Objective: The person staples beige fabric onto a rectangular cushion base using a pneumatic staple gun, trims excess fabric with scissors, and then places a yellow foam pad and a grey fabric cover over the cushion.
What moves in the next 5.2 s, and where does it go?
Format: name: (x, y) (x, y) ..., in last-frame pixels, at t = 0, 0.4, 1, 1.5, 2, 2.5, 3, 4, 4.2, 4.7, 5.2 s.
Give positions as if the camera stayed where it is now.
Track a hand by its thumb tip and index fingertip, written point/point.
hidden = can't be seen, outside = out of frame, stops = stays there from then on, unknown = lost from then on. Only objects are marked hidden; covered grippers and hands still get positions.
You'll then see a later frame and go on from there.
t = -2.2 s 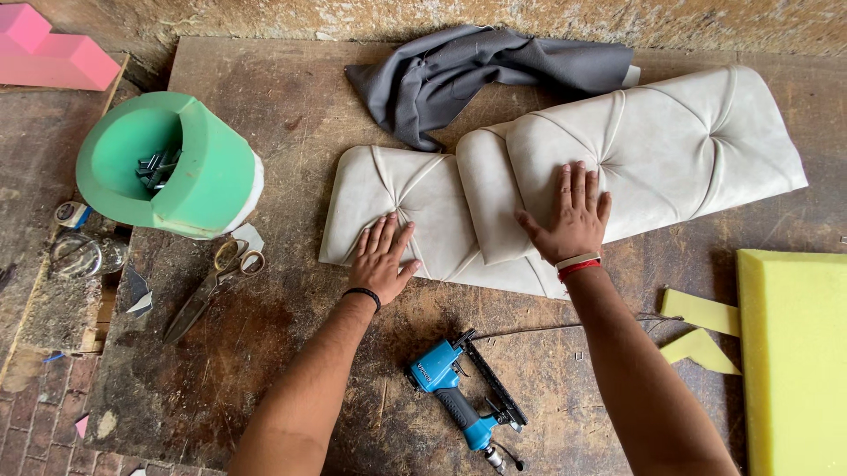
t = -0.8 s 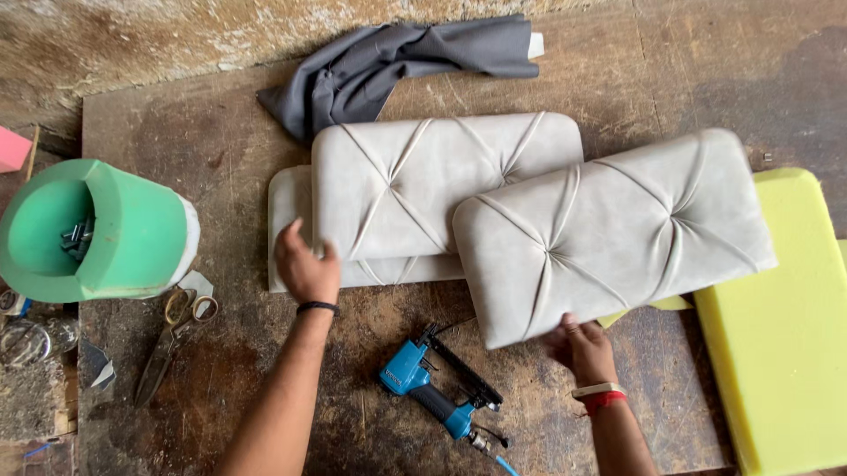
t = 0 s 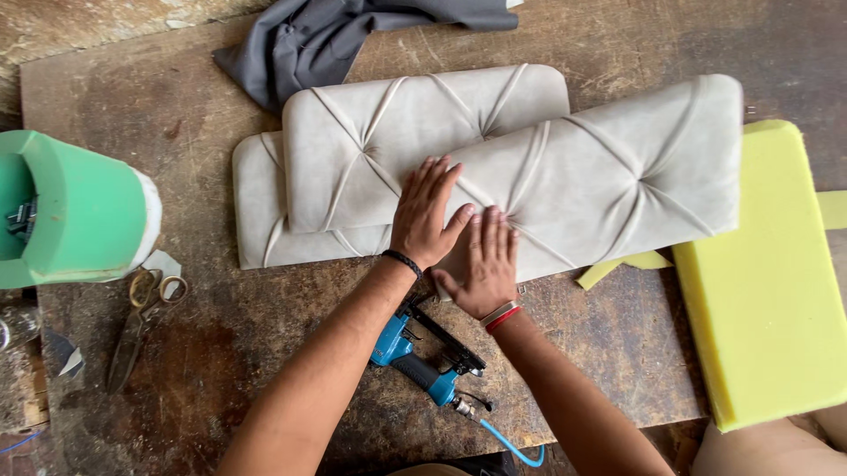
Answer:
beige tufted cushion: (582, 188) (582, 188) (582, 188) (582, 188) (582, 188) (582, 188) (567, 196) (535, 92) stops
beige tufted cushion: (421, 139) (421, 139) (421, 139) (421, 139) (421, 139) (421, 139) (421, 131) (375, 333) (390, 320) (422, 322) (422, 322)
left hand: (470, 205)/(455, 164) (410, 197)/(392, 154) (344, 212)/(296, 178) (387, 211)/(336, 167) (413, 192)/(385, 153) (415, 228)/(396, 180) (364, 225)/(312, 166) (337, 390)/(351, 380) (344, 382)/(369, 395) (370, 322)/(355, 291) (462, 332)/(443, 272)
right hand: (436, 268)/(480, 213) (434, 274)/(470, 216) (540, 226)/(602, 192) (451, 265)/(490, 213) (542, 231)/(585, 185) (544, 224)/(589, 181) (600, 232)/(595, 235) (346, 290)/(337, 268) (346, 335)/(336, 295) (400, 339)/(407, 282) (468, 328)/(491, 277)

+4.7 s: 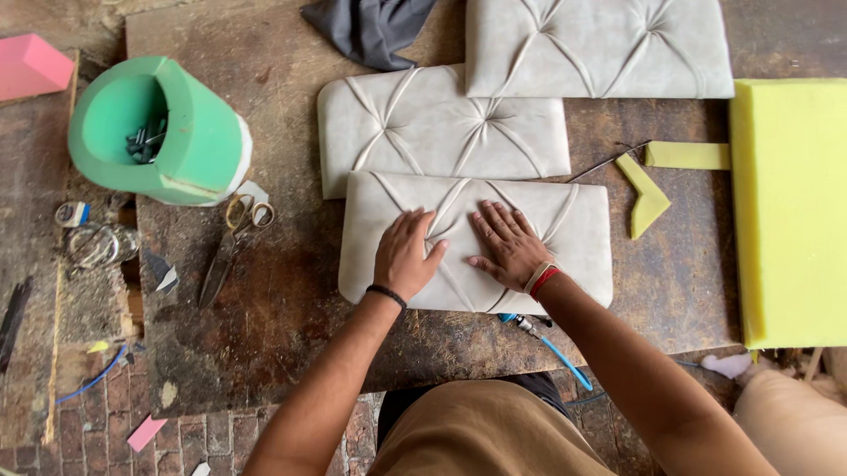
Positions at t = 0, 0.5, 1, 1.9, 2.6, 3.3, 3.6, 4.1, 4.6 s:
beige tufted cushion: (476, 243) (476, 243) (476, 243) (476, 243) (476, 243) (487, 252) (516, 251) (632, 77) (642, 88)
left hand: (444, 242)/(429, 216) (524, 258)/(506, 205) (482, 153)/(435, 115) (475, 237)/(468, 189) (562, 110)/(554, 57) (384, 214)/(352, 196) (392, 233)/(377, 237) (458, 18)/(456, 69) (503, 31)/(504, 60)
right hand: (470, 259)/(475, 211) (529, 254)/(550, 212) (525, 258)/(545, 213) (525, 255)/(543, 213) (519, 256)/(539, 214) (561, 257)/(595, 231) (643, 267)/(648, 267) outside/(790, 76) outside/(784, 105)

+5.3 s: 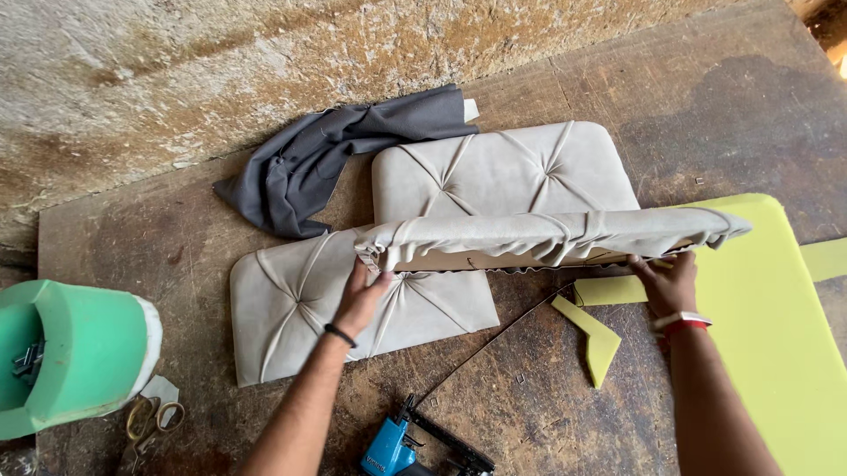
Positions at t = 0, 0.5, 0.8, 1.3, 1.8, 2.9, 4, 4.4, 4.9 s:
beige tufted cushion: (545, 241) (502, 162) stops
yellow foam-padded board: (754, 337) (754, 337) (758, 340) (769, 336) (552, 460) (509, 410) (387, 434) stops
grey-backed beige fabric cover: (331, 145) (331, 145) (331, 145) (331, 145) (331, 145) (331, 145) (331, 145) (331, 145) (309, 146)
left hand: (380, 264)/(380, 247) (383, 230)/(353, 206) (353, 347)/(336, 309) (416, 347)/(394, 305) outside/(486, 475) (357, 283)/(345, 262) (380, 308)/(347, 268) (321, 216)/(301, 191) (220, 156)/(228, 141)
right hand: (632, 256)/(672, 250) (625, 243)/(632, 230) (763, 429)/(818, 446) (837, 475)/(805, 446) outside (547, 463)/(544, 448) (389, 468)/outside (364, 419)/(365, 421) (378, 405)/(372, 415)

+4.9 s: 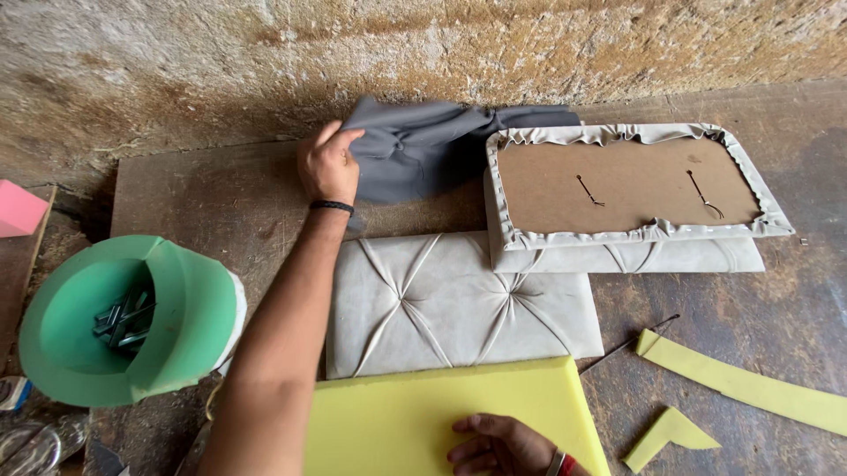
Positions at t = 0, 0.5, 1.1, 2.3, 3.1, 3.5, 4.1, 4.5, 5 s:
yellow foam-padded board: (430, 423) (430, 423) (430, 423) (430, 423) (430, 423) (430, 423) (441, 444) (436, 431) outside
grey-backed beige fabric cover: (430, 145) (370, 347) (451, 475) outside outside outside outside stops
left hand: (344, 141)/(359, 128) outside outside outside outside (234, 445)/(203, 431) outside/(405, 463) outside/(403, 463) outside
right hand: (474, 422)/(459, 430) (456, 371)/(418, 351) outside (539, 425)/(528, 415) (644, 458)/(633, 456) (647, 387)/(681, 369) outside outside outside

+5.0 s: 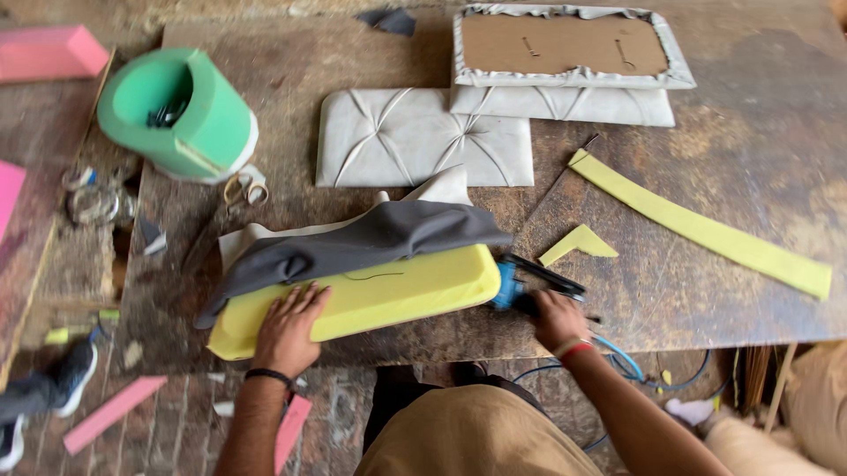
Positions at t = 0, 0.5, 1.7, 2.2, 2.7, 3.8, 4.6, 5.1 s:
yellow foam-padded board: (360, 299) (341, 337) (287, 260) (294, 268) (302, 278) (271, 285) (285, 287) (311, 359)
blue pneumatic staple gun: (532, 287) (584, 289) stops
long metal upholstery needle: (549, 190) (571, 190) (385, 335) (379, 338) (397, 336) (226, 395) (232, 372) (447, 409)
left hand: (306, 333)/(326, 283) (282, 381)/(286, 329) (339, 237)/(314, 211) (344, 243)/(320, 216) (342, 250)/(315, 223) (253, 278)/(243, 253) (268, 297)/(257, 274) (283, 414)/(299, 370)
right hand: (532, 317)/(532, 294) (562, 204)/(569, 203) (449, 384)/(444, 355) (439, 368)/(434, 343) (450, 362)/(443, 336) (331, 416)/(330, 388) (323, 372)/(326, 349) (502, 461)/(490, 452)

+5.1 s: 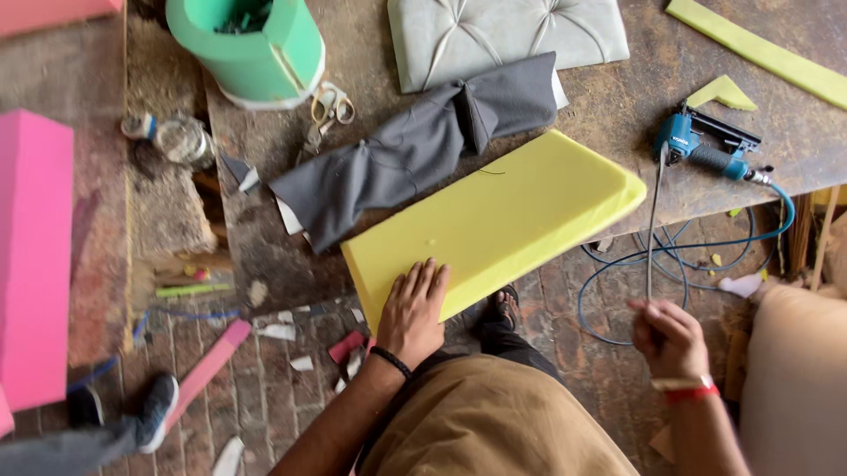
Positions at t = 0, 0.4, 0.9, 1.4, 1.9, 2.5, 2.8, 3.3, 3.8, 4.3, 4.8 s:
yellow foam-padded board: (487, 227) (460, 232) (467, 235) stops
grey-backed beige fabric cover: (417, 143) (417, 143) (417, 143) (417, 143) (417, 143) (415, 124) (418, 130) (414, 124) (455, 123) (458, 188) (460, 186)
long metal upholstery needle: (652, 238) (534, 198) (470, 193) (522, 195) (551, 255) (461, 60) (459, 64) (474, 74) (537, 145) (528, 244) (543, 167)
left hand: (432, 310)/(441, 264) (394, 308)/(407, 264) (405, 247)/(401, 248) (396, 250)/(392, 251) (336, 350)/(331, 341) (364, 129)/(370, 157) (377, 129)/(373, 152) (356, 148)/(366, 148) (383, 219)/(391, 221) (380, 320)/(385, 323) (385, 217)/(380, 230)
right hand: (653, 311)/(636, 309) (548, 228)/(547, 222) (505, 215)/(512, 216) (525, 209)/(524, 213) (601, 282)/(595, 281) (462, 94)/(477, 85) (458, 96)/(468, 97) (463, 89)/(465, 92) (547, 145)/(541, 149) (558, 268)/(553, 270) (524, 170)/(524, 181)

